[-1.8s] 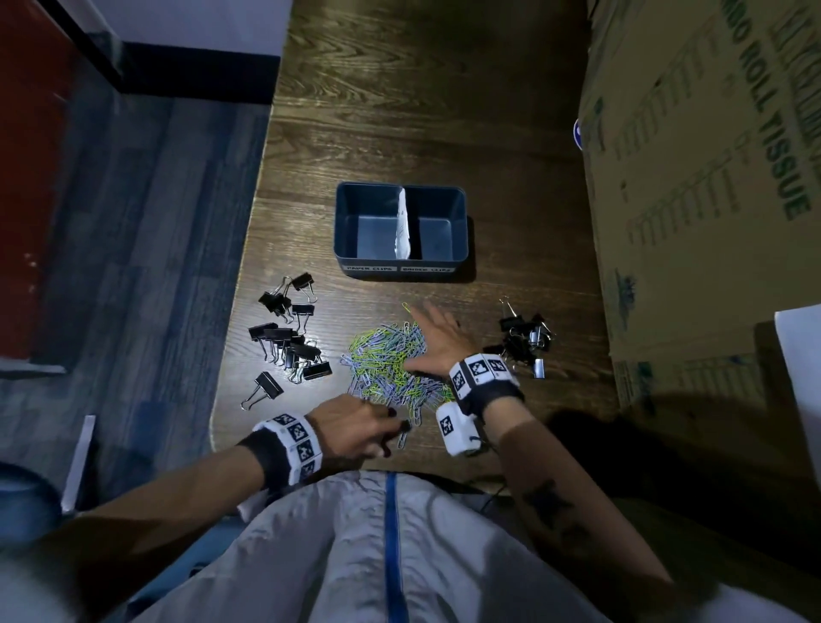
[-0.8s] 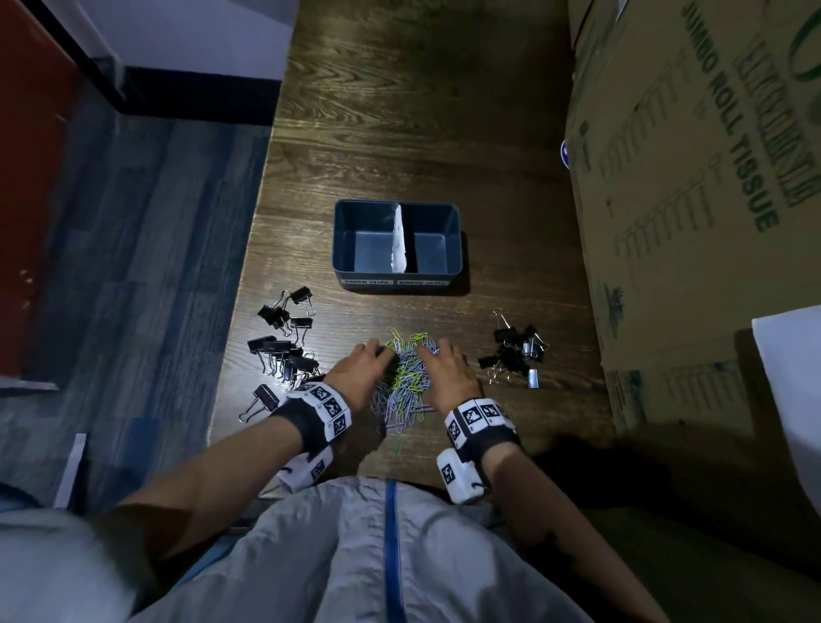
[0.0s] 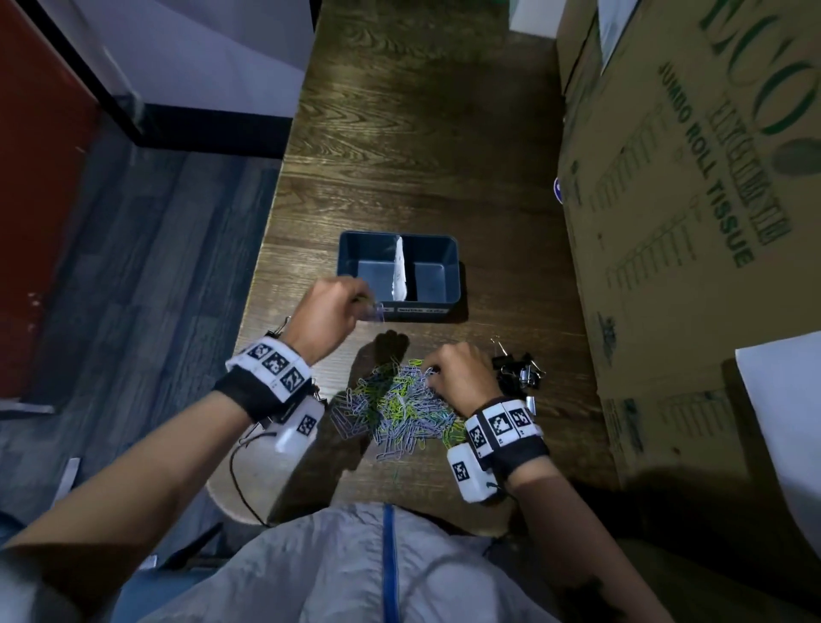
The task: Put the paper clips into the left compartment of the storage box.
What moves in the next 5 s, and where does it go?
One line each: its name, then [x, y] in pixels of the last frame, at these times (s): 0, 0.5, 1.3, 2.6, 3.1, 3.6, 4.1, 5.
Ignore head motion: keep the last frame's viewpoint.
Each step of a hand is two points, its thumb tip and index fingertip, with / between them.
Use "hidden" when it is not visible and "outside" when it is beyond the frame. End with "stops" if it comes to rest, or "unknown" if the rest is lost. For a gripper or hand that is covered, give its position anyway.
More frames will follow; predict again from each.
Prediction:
left hand: [367, 304]/[373, 305] [356, 323]/[359, 305] [371, 430]/[383, 376] [367, 263]/[362, 252] [340, 334]/[349, 325] [378, 422]/[377, 380] [364, 380]/[376, 382] [351, 269]/[357, 261]
right hand: [424, 380]/[420, 369] [398, 271]/[393, 261] [435, 430]/[429, 369] [388, 281]/[388, 276] [365, 283]/[361, 269] [433, 399]/[425, 359] [430, 391]/[419, 378] [381, 261]/[374, 252]

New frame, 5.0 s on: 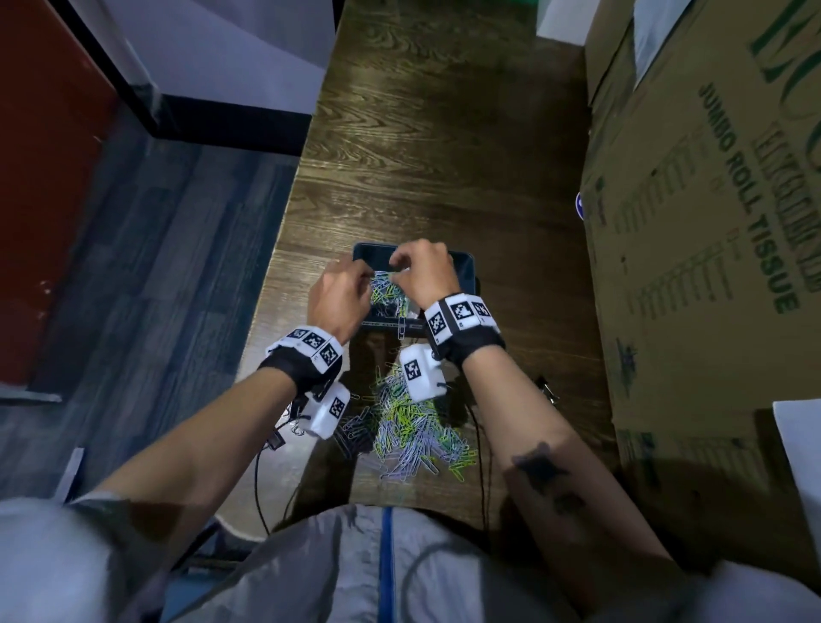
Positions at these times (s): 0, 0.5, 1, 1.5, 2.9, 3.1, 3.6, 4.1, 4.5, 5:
pile of green and lilac paper clips: [410, 430] [408, 419] [402, 421] [407, 421] [411, 409] [411, 412] [396, 438] [403, 412] [386, 435] [395, 437]
left hand: [365, 284]/[371, 277] [371, 426]/[368, 382] [379, 431]/[392, 381] [374, 409]/[386, 408] [379, 416]/[380, 378] [386, 434]/[400, 394] [367, 464]/[386, 425] [322, 464]/[330, 442] [322, 473]/[321, 453] [374, 435]/[389, 371]
right hand: [395, 278]/[389, 268] [435, 383]/[433, 363] [425, 430]/[413, 379] [427, 405]/[423, 398] [430, 366]/[421, 360] [422, 413]/[417, 372] [373, 386]/[368, 350] [366, 440]/[350, 419] [385, 406]/[380, 382] [402, 416]/[400, 385]

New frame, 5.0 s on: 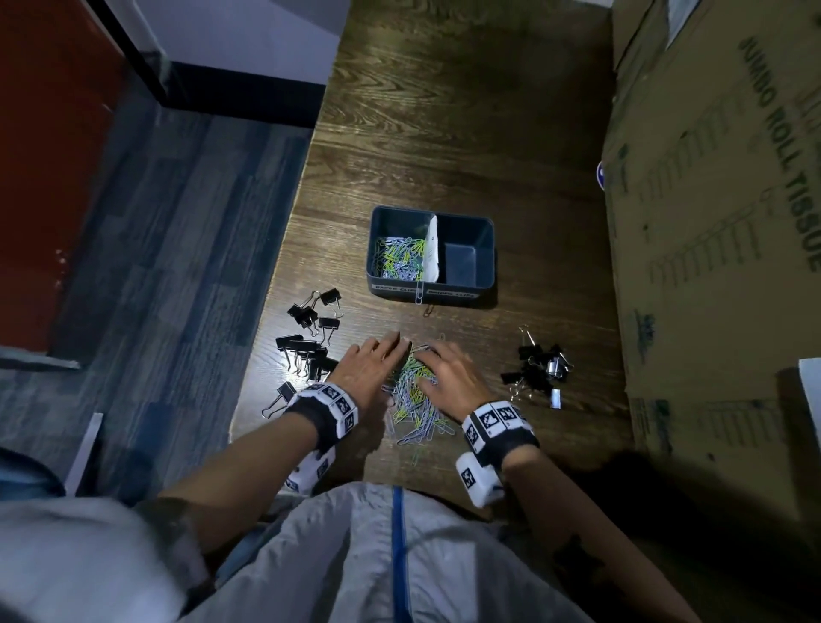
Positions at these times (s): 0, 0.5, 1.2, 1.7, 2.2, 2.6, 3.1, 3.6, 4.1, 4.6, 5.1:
pile of green and lilac paper clips: [413, 396] [422, 386] [423, 388] [423, 388] [423, 388] [423, 389] [424, 392] [424, 392] [427, 384] [422, 381] [416, 382]
left hand: [390, 398]/[406, 336] [394, 357]/[400, 354] [392, 248]/[399, 238] [401, 345]/[391, 318] [401, 396]/[414, 360] [401, 380]/[416, 363] [411, 300]/[418, 290] [388, 276]/[400, 267] [410, 410]/[409, 350] [396, 392]/[415, 361] [397, 365]/[393, 359]
right hand: [418, 379]/[416, 350] [451, 366]/[435, 360] [418, 255]/[412, 239] [433, 300]/[424, 299] [440, 406]/[428, 352] [444, 380]/[437, 370] [444, 365]/[438, 360] [427, 259]/[422, 253] [433, 345]/[429, 319] [442, 400]/[435, 354] [454, 370]/[432, 351]

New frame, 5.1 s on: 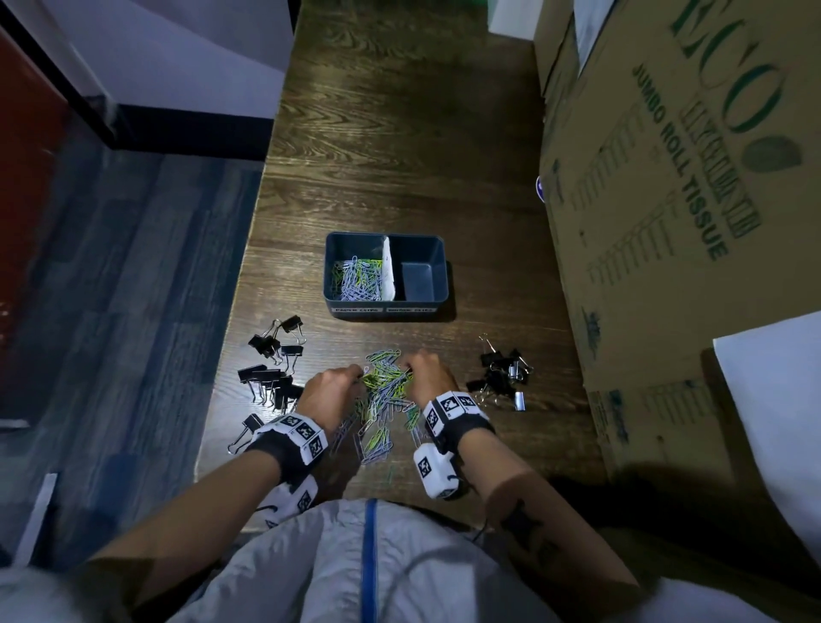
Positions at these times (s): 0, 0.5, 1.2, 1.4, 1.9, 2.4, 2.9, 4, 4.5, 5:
left hand: [362, 385]/[359, 379] [363, 333]/[365, 323] [344, 302]/[350, 296] [343, 363]/[343, 348] [352, 467]/[337, 461] [371, 432]/[357, 435] [387, 444]/[380, 453] [377, 439]/[363, 360] [369, 410]/[359, 368] [355, 407]/[370, 371]
right hand: [419, 384]/[397, 367] [415, 378]/[401, 377] [374, 255]/[368, 247] [363, 249]/[362, 229] [442, 453]/[458, 453] [405, 430]/[410, 421] [419, 436]/[424, 448] [388, 416]/[394, 346] [410, 397]/[418, 353] [399, 406]/[391, 374]

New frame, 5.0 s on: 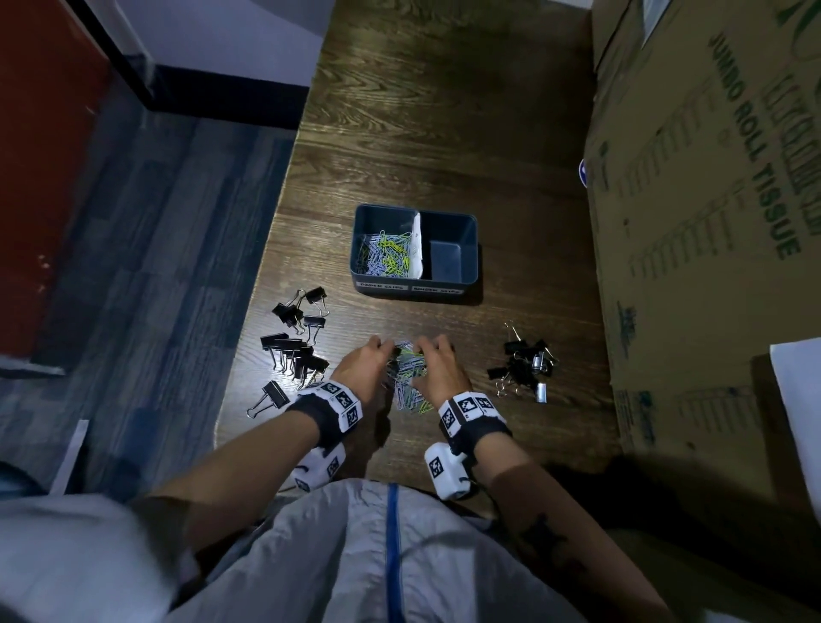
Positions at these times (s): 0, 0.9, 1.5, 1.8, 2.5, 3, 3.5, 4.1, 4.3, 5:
left hand: [374, 384]/[391, 349] [389, 265]/[381, 253] [384, 401]/[375, 354] [389, 399]/[385, 342] [383, 375]/[387, 371] [394, 251]/[392, 238] [358, 354]/[357, 327] [396, 357]/[372, 317] [412, 393]/[406, 348] [370, 417]/[360, 407]
right hand: [417, 386]/[412, 354] [422, 325]/[413, 311] [395, 303]/[392, 290] [424, 399]/[423, 349] [439, 380]/[427, 375] [431, 356]/[427, 359] [406, 227]/[399, 219] [436, 386]/[433, 353] [430, 402]/[430, 360] [410, 416]/[426, 416]

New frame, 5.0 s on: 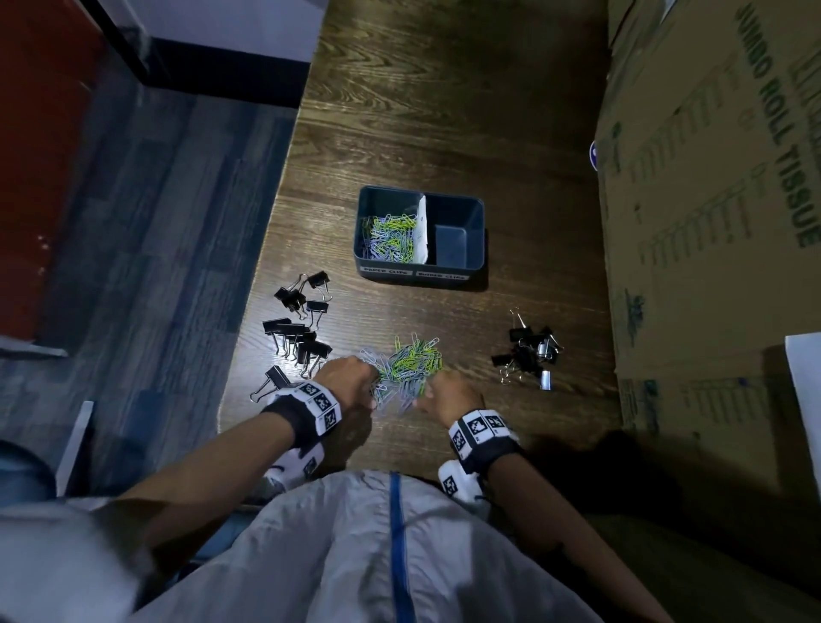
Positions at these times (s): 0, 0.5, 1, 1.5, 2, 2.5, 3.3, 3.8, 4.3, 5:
pile of green and lilac paper clips: [405, 370] [412, 358] [409, 360] [406, 359] [406, 359] [412, 356] [410, 354] [405, 360] [405, 360] [416, 355]
left hand: [373, 403]/[363, 392] [385, 412]/[383, 336] [383, 365]/[396, 350] [391, 298]/[393, 302] [373, 253]/[386, 232] [370, 396]/[382, 322] [382, 376]/[393, 351] [392, 306]/[397, 309] [380, 281]/[381, 278] [401, 392]/[396, 335]
right hand: [414, 402]/[429, 402] [428, 393]/[446, 325] [445, 366]/[422, 346] [437, 353]/[427, 352] [414, 238]/[397, 230] [449, 377]/[437, 323] [431, 375]/[413, 344] [432, 358]/[420, 350] [415, 245]/[406, 245] [427, 381]/[436, 337]

